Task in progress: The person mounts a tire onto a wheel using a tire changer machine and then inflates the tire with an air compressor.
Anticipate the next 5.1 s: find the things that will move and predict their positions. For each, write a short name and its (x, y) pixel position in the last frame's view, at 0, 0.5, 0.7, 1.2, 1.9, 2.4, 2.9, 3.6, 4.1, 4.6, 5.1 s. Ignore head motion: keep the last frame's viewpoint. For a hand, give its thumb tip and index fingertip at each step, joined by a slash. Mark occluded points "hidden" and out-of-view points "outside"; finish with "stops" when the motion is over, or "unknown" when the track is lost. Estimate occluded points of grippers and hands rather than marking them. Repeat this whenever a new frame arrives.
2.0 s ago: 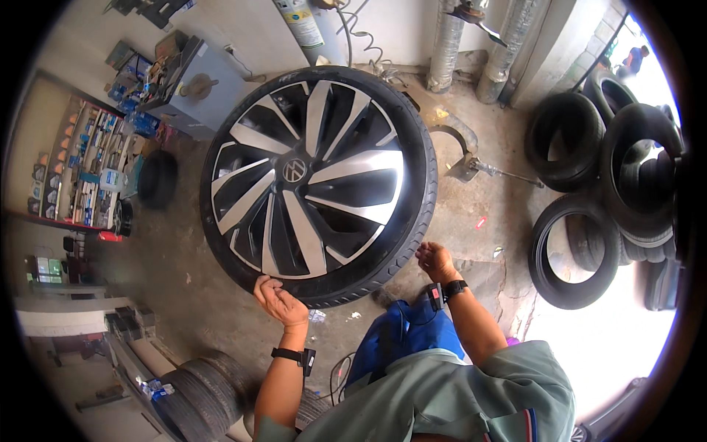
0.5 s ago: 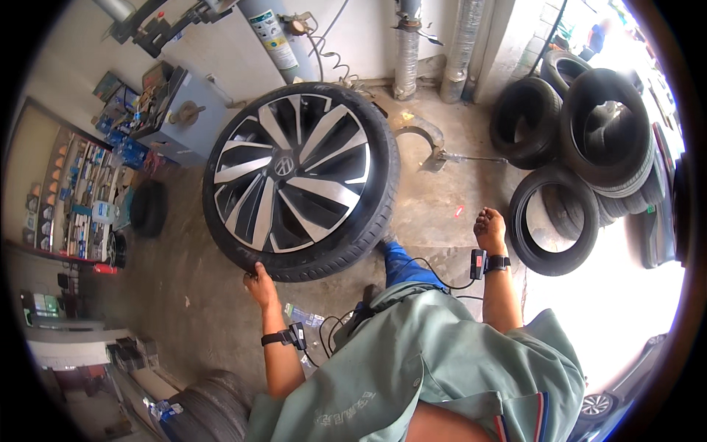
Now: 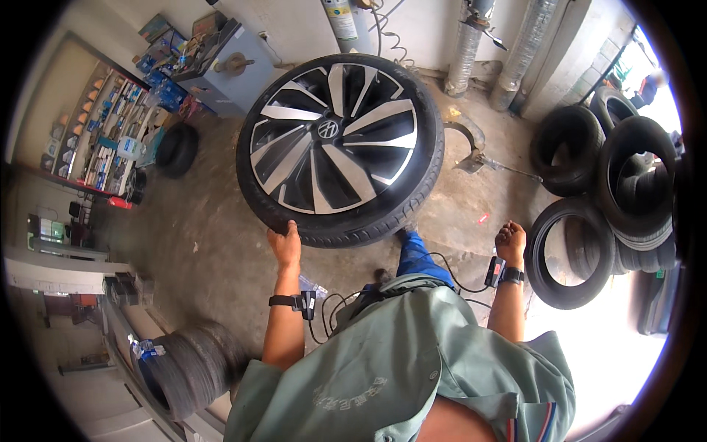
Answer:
black tire on Volkswagen alloy wheel: (337, 148) (341, 150) (339, 151) (339, 151) (319, 164) (356, 151) (347, 149) stops
left hand: (291, 220)/(277, 224) (286, 218)/(267, 219) (282, 218)/(269, 219) (270, 218)/(265, 223) (249, 228)/(257, 232) (261, 231)/(268, 233) (256, 233)/(261, 240) (441, 237)/(432, 243) (491, 347)/(476, 346) (499, 349)/(483, 351) (498, 391)/(491, 383)
right hand: (511, 222)/(511, 222) (509, 226)/(508, 228) (508, 231)/(507, 233) (491, 234)/(487, 233) (446, 209)/(438, 213) (434, 170)/(423, 179) (436, 177)/(422, 185) (479, 381)/(474, 369) outside outside outside

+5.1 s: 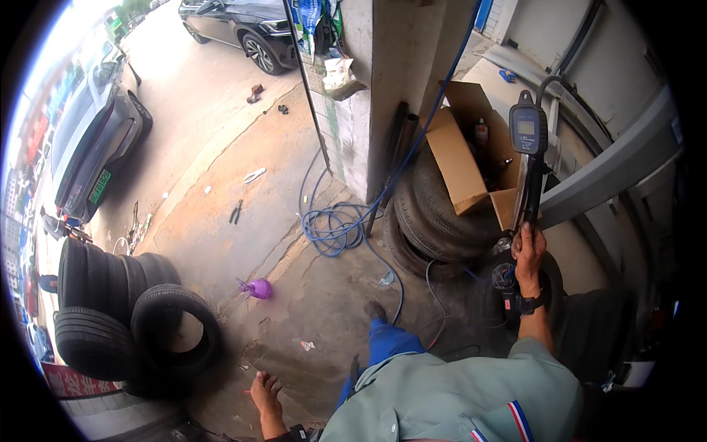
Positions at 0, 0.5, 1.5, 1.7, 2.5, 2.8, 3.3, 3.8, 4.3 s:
digital tire inflator gauge with hose: (529, 149) (264, 416) outside outside outside outside outside outside outside
left hand: (257, 371)/(265, 370) (217, 433)/(225, 413) unknown
right hand: (526, 226)/(522, 235) (343, 414)/(346, 393) outside outside outside outside outside stops

